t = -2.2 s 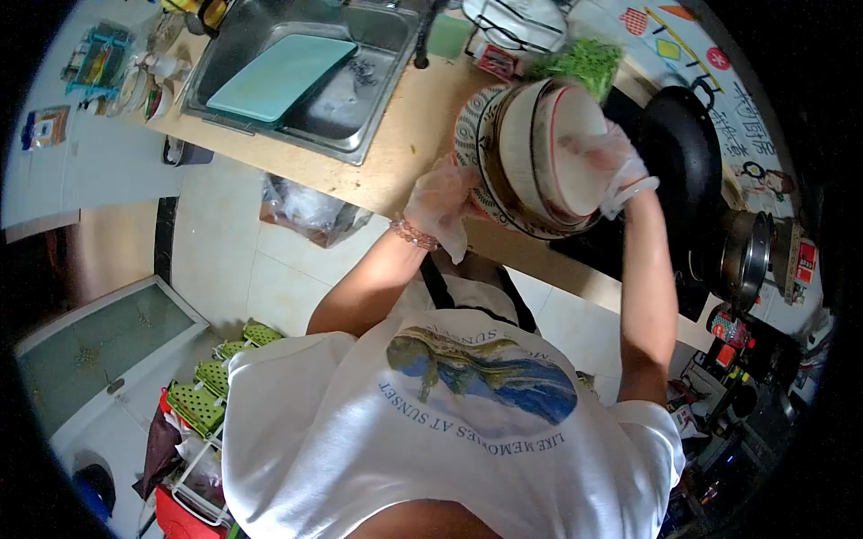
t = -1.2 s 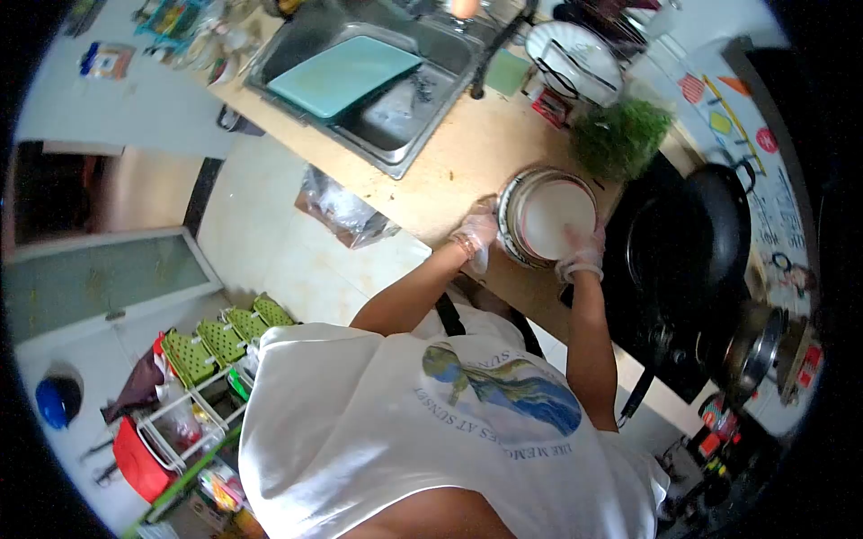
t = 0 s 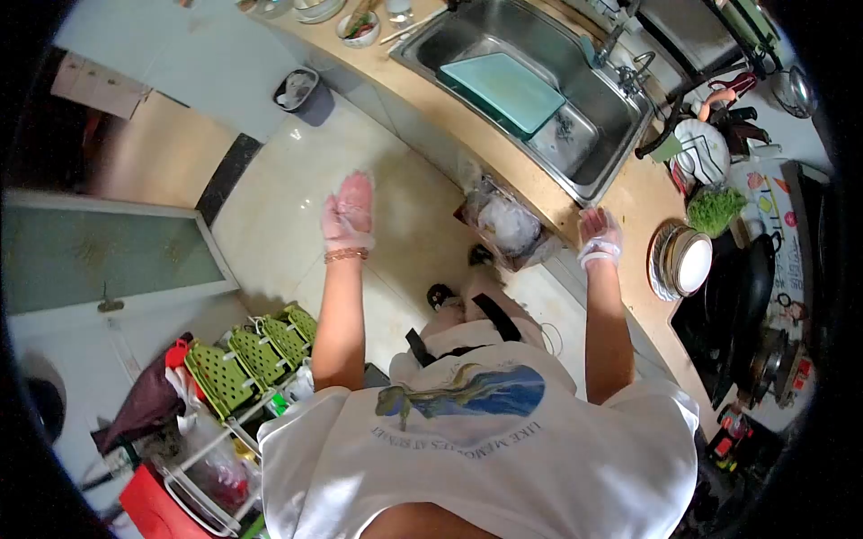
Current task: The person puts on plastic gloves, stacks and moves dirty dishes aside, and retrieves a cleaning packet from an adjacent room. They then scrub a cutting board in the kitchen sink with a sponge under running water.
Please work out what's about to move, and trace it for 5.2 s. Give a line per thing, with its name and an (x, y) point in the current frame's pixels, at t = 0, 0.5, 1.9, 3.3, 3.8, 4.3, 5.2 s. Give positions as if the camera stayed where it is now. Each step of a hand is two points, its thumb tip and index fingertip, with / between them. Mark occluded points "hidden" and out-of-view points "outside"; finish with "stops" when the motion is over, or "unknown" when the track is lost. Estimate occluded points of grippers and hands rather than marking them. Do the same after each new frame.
left hand: (329, 194)/(347, 174) (391, 46)/(420, 41) (501, 38)/(510, 45) (103, 158)/(111, 136) (85, 185)/(90, 176) (91, 202)/(95, 198) (73, 225)/(77, 227)
right hand: (607, 211)/(599, 209) (560, 107)/(549, 107) (514, 35)/(512, 26) (127, 165)/(128, 172) (116, 142)/(116, 154) (130, 159)/(132, 162) (52, 197)/(52, 198)

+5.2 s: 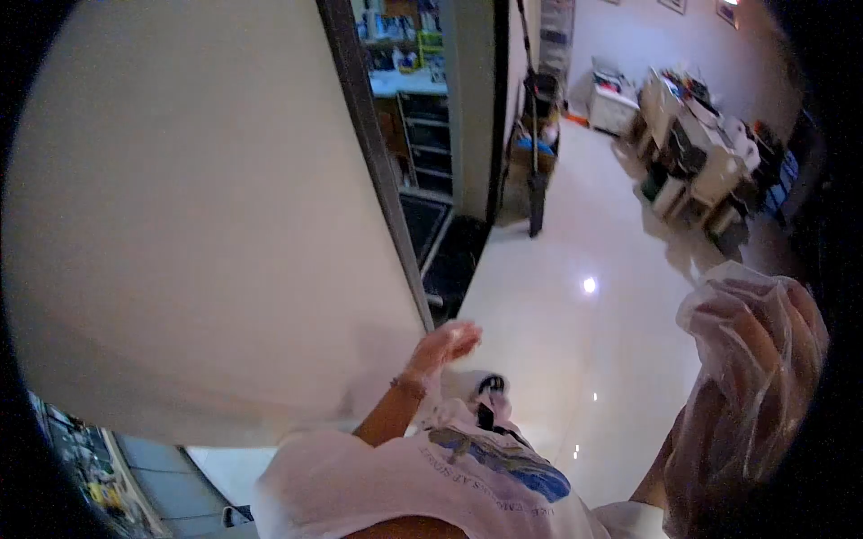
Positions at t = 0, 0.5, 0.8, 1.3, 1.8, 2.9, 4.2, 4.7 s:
left hand: (450, 315)/(465, 312) (475, 155)/(484, 158) (442, 123)/(449, 125) (368, 114)/(371, 115) (368, 80)/(373, 82) (430, 14)/(439, 17) (443, 9)/(447, 8) (441, 9)/(445, 8)
right hand: (712, 293)/(709, 291) (641, 94)/(642, 97) (592, 69)/(597, 71) (442, 77)/(440, 76) (423, 87)/(419, 88) outside outside outside

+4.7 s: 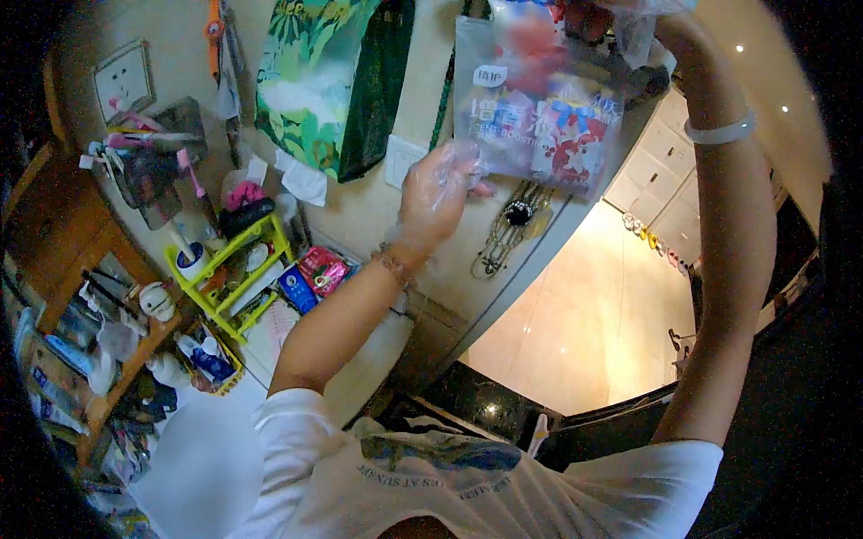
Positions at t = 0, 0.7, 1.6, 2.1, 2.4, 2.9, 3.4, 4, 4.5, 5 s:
small red and white sachet: (531, 30) (537, 24) (589, 25) (583, 35) (581, 37) (558, 35) (548, 30) (559, 21) (625, 98) (668, 173)
left hand: (473, 164)/(478, 149) (479, 165)/(478, 157) (483, 172)/(487, 165) (486, 173)/(488, 164) (482, 170)/(485, 162) (472, 164)/(475, 160) (468, 161)/(470, 155) (476, 166)/(474, 160) (517, 161)/(450, 91) (587, 161)/(556, 80)
right hand: outside outside outside outside outside outside outside (614, 6)/outside (730, 21)/(716, 12) (698, 146)/(686, 125)

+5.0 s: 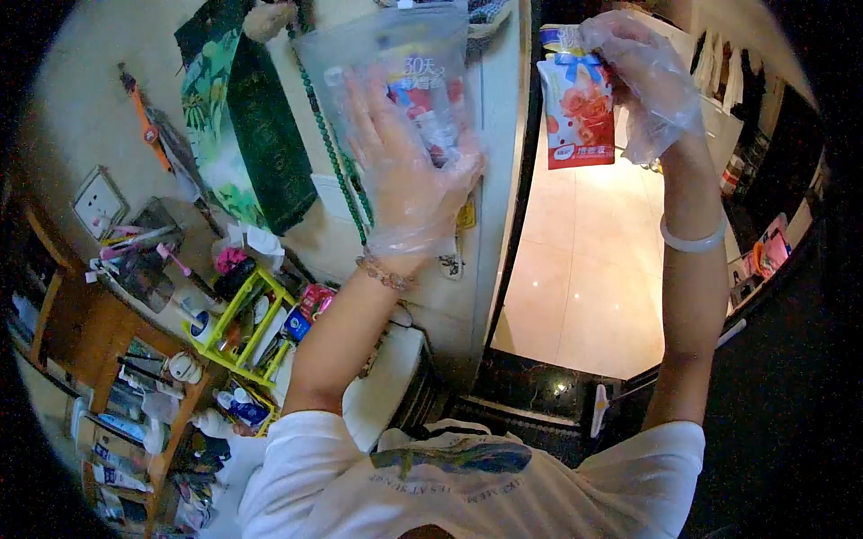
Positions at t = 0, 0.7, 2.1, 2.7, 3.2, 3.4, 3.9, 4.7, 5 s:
translucent printed bag of sachets: (394, 84) (385, 88) (418, 97) (391, 110) (407, 123) stops
small red and white sachet: (578, 100) (537, 120) (529, 200) (486, 216) (532, 245) (570, 263) (663, 259) (671, 228) (658, 225)
left hand: (467, 132)/(377, 67) (414, 133)/(361, 86) (363, 166)/(357, 161) (320, 190)/(316, 186) (418, 258)/(392, 224) (536, 276)/(533, 238) (664, 254)/(664, 256) (668, 216)/(668, 223) (651, 233)/(649, 232)
right hand: (598, 45)/(582, 28) (547, 56)/(538, 57) (529, 130)/(528, 133) (496, 162)/(500, 164) (557, 200)/(557, 203) (596, 225)/(593, 231) (708, 238)/(704, 232) (681, 221)/(683, 220) (661, 228)/(662, 227)

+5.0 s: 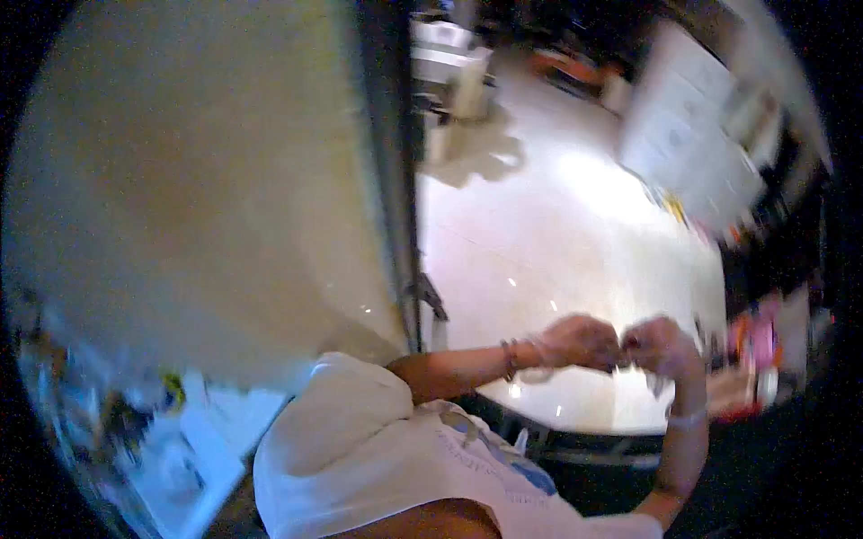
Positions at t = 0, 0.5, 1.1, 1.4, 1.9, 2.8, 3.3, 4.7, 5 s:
translucent printed bag of sachets: (104, 267) (104, 267) (107, 229) (112, 239) (99, 270) (99, 270) hidden hidden hidden
small red and white sachet: (619, 354) (465, 473) (150, 372) (143, 350) (152, 401) (634, 444) (691, 286) (796, 282) (803, 312)
left hand: (603, 365)/(603, 358) (454, 473)/(469, 462) (145, 365)/(139, 349) (134, 338)/(143, 322) (152, 390)/(165, 386) (657, 411)/(653, 415) (696, 279)/(692, 283) (799, 279)/(797, 283) (805, 313)/(803, 317)
right hand: (620, 362)/(625, 357) (534, 415)/(535, 398) unknown

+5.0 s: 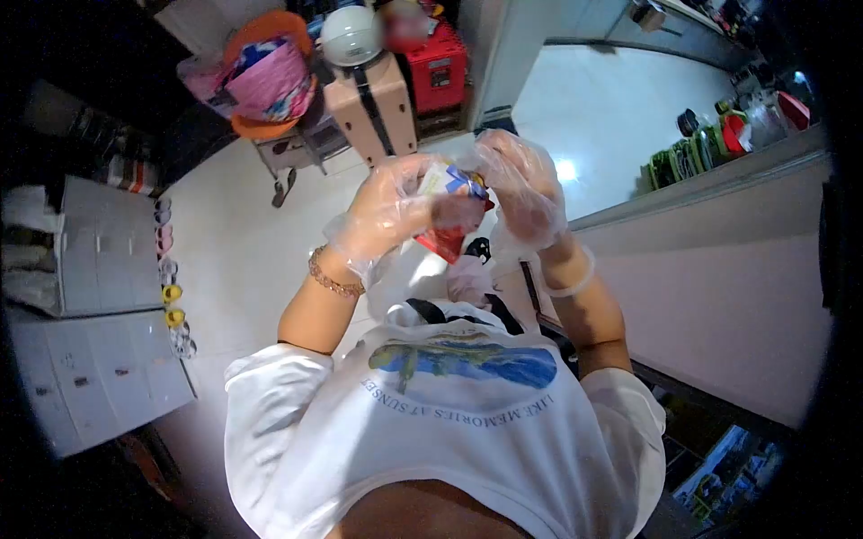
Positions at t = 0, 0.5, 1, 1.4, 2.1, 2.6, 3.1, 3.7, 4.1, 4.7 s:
small red and white sachet: (452, 213) (579, 74) outside outside outside outside outside outside outside outside
left hand: (456, 200)/(459, 189) (572, 61)/(577, 61) outside outside outside outside outside outside outside outside
right hand: (473, 178)/(470, 161) (576, 51)/(576, 33) outside outside outside outside outside outside outside outside

